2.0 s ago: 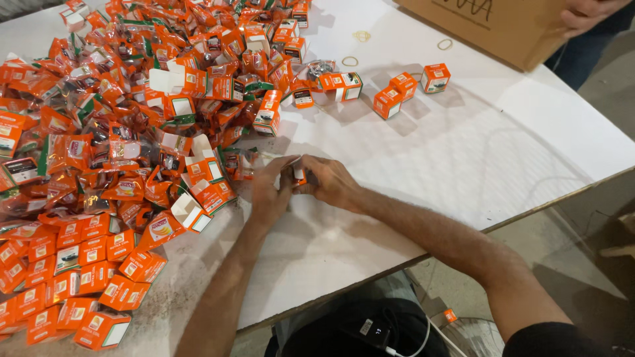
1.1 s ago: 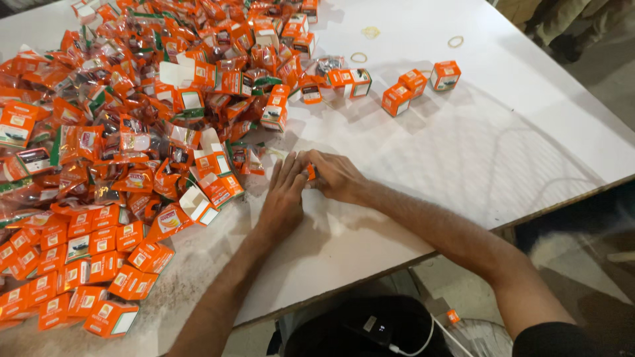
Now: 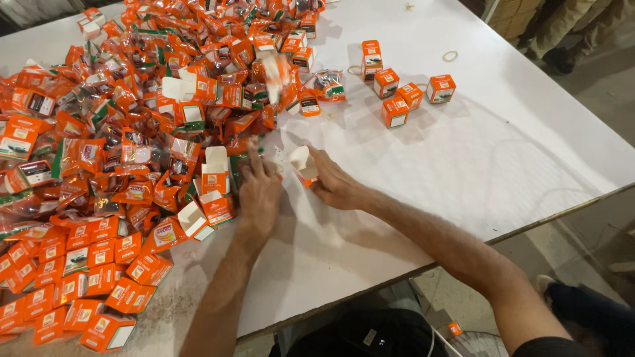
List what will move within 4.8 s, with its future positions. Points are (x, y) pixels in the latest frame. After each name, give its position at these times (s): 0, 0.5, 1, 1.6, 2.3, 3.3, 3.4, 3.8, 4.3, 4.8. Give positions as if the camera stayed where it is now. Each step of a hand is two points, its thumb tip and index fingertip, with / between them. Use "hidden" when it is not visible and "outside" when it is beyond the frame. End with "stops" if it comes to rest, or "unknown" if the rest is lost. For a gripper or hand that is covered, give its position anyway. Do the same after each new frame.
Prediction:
small orange carton: (307, 171) (305, 175) (309, 177) (301, 178) (297, 182) (300, 179) (307, 180) (301, 179) (377, 94) (377, 94)
small orange carton: (214, 180) (214, 180) (214, 180) (214, 180) (214, 180) (214, 180) (214, 180) (214, 180) (218, 178) (305, 157)
orange and green plastic packet: (248, 159) (278, 167) (298, 169) (296, 172) hidden hidden hidden hidden hidden hidden
left hand: (272, 181)/(262, 156) (285, 179)/(273, 156) (304, 185)/(301, 166) (301, 171)/(292, 164) (280, 170)/(291, 176) (303, 186)/(302, 176) (303, 186)/(302, 178) (296, 198)/(305, 184) (227, 184)/(205, 170) (303, 193)/(285, 156)
right hand: (315, 185)/(306, 144) (309, 193)/(304, 161) (306, 197)/(303, 164) (304, 197)/(301, 163) (308, 196)/(299, 170) (306, 195)/(312, 168) (306, 195)/(311, 168) (305, 198)/(294, 158) (317, 166)/(320, 129) (314, 161)/(309, 140)

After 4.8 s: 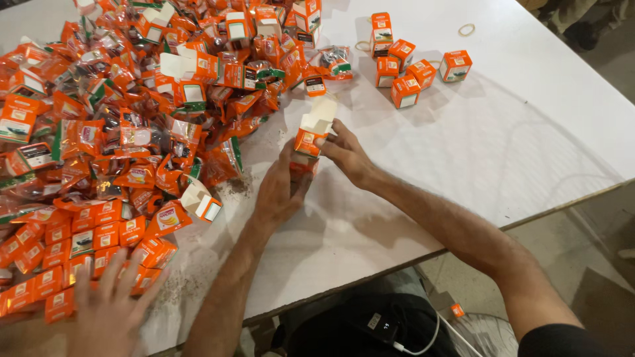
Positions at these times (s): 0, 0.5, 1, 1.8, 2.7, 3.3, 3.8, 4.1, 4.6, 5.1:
small orange carton: (311, 140) (309, 147) (304, 161) (307, 160) (301, 167) (305, 164) (308, 167) (303, 165) (368, 78) (368, 78)
small orange carton: hidden hidden hidden hidden (227, 165) (227, 165) (227, 165) (227, 165) (274, 165) (311, 156)
orange and green plastic packet: (224, 161) (227, 154) (254, 156) (305, 155) hidden hidden hidden hidden hidden hidden
orange and green plastic packet: hidden hidden hidden hidden hidden hidden hidden (242, 127) (242, 127) (267, 136)
left hand: (308, 176)/(290, 138) (246, 178)/(224, 138) (265, 158)/(250, 146) (306, 151)/(301, 147) (291, 152)/(291, 154) (301, 168)/(297, 158) (299, 169)/(298, 163) (306, 183)/(301, 171) (277, 174)/(278, 170) (262, 163)/(266, 134)
right hand: (320, 144)/(314, 122) (316, 157)/(313, 125) (314, 171)/(307, 143) (311, 176)/(304, 145) (321, 175)/(297, 151) (310, 174)/(310, 148) (310, 173)/(305, 154) (314, 174)/(305, 166) (305, 171)/(306, 127) (311, 172)/(308, 141)

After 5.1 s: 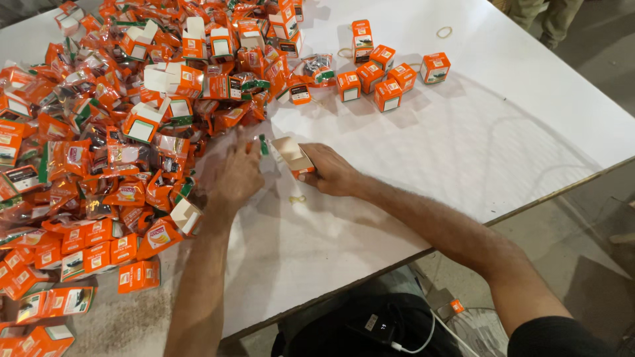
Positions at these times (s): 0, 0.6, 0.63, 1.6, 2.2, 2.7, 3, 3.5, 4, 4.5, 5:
small orange carton: (300, 164) (304, 171) (306, 171) (294, 174) (293, 172) (296, 171) (312, 165) (363, 92) stops
small orange carton: hidden hidden hidden hidden hidden (301, 127) (301, 127) (328, 132) (304, 160) (307, 175) (301, 172)
orange and green plastic packet: (256, 146) (286, 173) (288, 173) hidden hidden hidden hidden hidden hidden hidden hidden
orange and green plastic packet: hidden hidden hidden hidden hidden hidden hidden hidden (256, 140) (286, 175) (293, 169)
left hand: (252, 174)/(255, 144) (295, 179)/(282, 173) (295, 180)/(285, 167) (284, 159)/(282, 162) (287, 175)/(286, 162) (294, 183)/(294, 176) (278, 171)/(276, 158) (309, 156)/(314, 122) (251, 159)/(251, 137) (288, 178)/(277, 179) (292, 166)/(288, 158)
right hand: (302, 179)/(297, 149) (298, 191)/(298, 164) (298, 191)/(296, 164) (299, 186)/(290, 161) (298, 187)/(296, 161) (295, 189)/(297, 157) (313, 176)/(305, 148) (324, 143)/(326, 114) (306, 175)/(304, 146) (297, 188)/(295, 167) (295, 192)/(294, 165)

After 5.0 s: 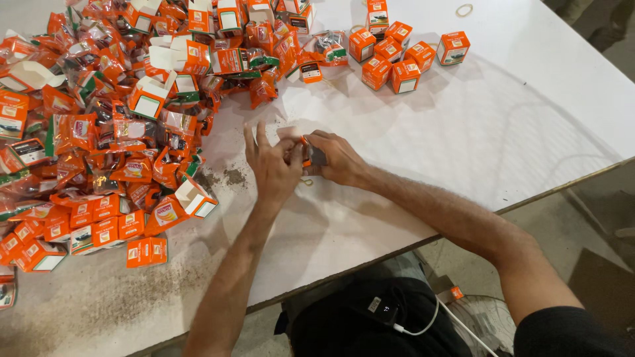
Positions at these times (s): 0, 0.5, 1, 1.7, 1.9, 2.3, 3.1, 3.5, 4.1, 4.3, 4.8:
small orange carton: (309, 155) (300, 156) (300, 157) (307, 157) (304, 156) (309, 159) (311, 157) (359, 62) stops
small orange carton: hidden hidden (232, 139) (232, 139) (232, 139) (232, 139) (232, 139) (263, 138) (310, 134) (303, 148) (303, 156)
orange and green plastic packet: (262, 89) (262, 89) (262, 89) (262, 89) (262, 89) (262, 89) (262, 89) (262, 89) (272, 102) (266, 140) (293, 151)
left hand: (300, 148)/(295, 139) (294, 142)/(294, 139) (294, 144)/(295, 137) (296, 164)/(298, 156) (298, 159)/(298, 154) (302, 165)/(300, 156) (300, 171)/(300, 157) (269, 142)/(257, 130) (272, 142)/(282, 111) (270, 140)/(268, 127) (302, 162)/(295, 146)
right hand: (302, 174)/(302, 147) (308, 168)/(296, 139) (303, 168)/(306, 144) (309, 167)/(300, 146) (309, 166)/(301, 142) (311, 164)/(302, 156) (310, 169)/(302, 147) (319, 149)/(304, 112) (313, 151)/(315, 122) (304, 165)/(308, 130) (298, 175)/(296, 143)

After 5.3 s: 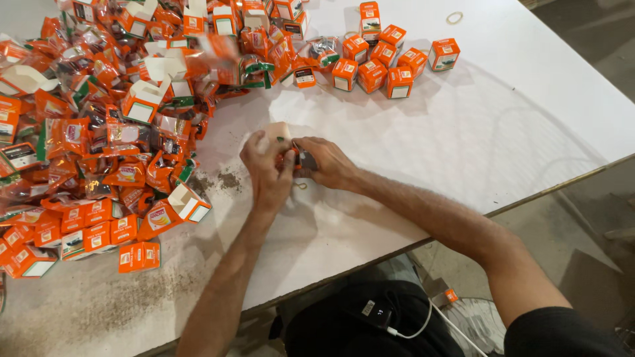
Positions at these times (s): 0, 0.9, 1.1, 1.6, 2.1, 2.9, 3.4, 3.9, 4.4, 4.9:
small orange carton: (296, 161) (290, 163) (295, 159) (294, 156) (350, 83) stops
small orange carton: hidden (253, 127) (253, 127) (253, 127) (256, 125) (294, 149) (294, 156) (304, 155) (306, 152) (303, 160)
orange and green plastic packet: hidden hidden hidden hidden hidden (246, 158) (256, 138) (291, 141) (291, 146) (284, 159)
left hand: (292, 153)/(277, 139) (284, 149)/(288, 144) (289, 161)/(290, 145) (294, 170)/(290, 164) (271, 133)/(248, 108) (255, 167)/(246, 159) (275, 151)/(253, 131) (296, 150)/(292, 140) (301, 159)/(295, 140) (288, 162)/(281, 151)
right hand: (291, 178)/(290, 146) (301, 173)/(292, 153) (299, 171)/(301, 145) (297, 171)/(297, 147) (308, 147)/(312, 108) (297, 168)/(298, 132) (299, 173)/(293, 144) (295, 171)/(294, 146) (298, 169)/(296, 129) (298, 173)/(301, 148)

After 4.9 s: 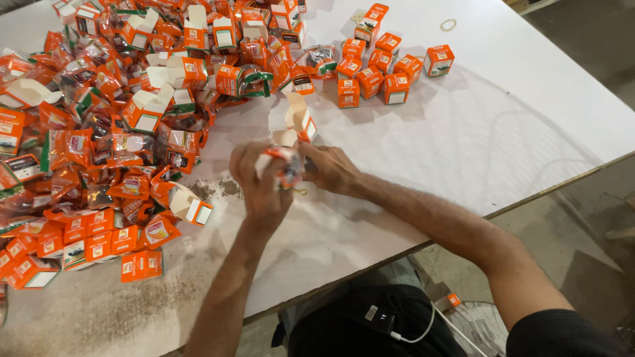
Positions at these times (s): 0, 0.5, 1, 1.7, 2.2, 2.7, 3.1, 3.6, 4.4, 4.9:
small orange carton: (303, 167) (300, 170) (289, 167) (291, 171) (293, 167) (301, 163) hidden hidden (386, 91) (386, 91)
small orange carton: (301, 121) (301, 121) (301, 121) (301, 121) (301, 121) (301, 121) (261, 115) (357, 91) (322, 124) (307, 161)
orange and green plastic packet: (320, 61) (320, 61) (320, 61) (320, 61) (320, 61) (320, 61) (320, 61) (320, 61) (295, 131) (294, 154)
orange carton with black label: (303, 82) (303, 82) (303, 82) (303, 82) (303, 82) (303, 82) (303, 82) (284, 93) (259, 108) (258, 105)
left hand: (287, 169)/(280, 159) (293, 165)/(289, 156) (285, 156)/(289, 149) (285, 154)/(284, 152) (294, 171)/(292, 162) (299, 179)/(296, 176) (274, 123)/(260, 106) (306, 72)/(303, 53) (288, 147)/(296, 125) (289, 160)/(283, 152)
right hand: (298, 179)/(300, 155) (293, 185)/(287, 149) (298, 181)/(288, 151) (299, 182)/(290, 160) (297, 181)/(304, 155) (299, 178)/(302, 149) (329, 134)/(344, 83) (350, 110)/(362, 82) (311, 143)/(324, 108) (303, 177)/(302, 154)

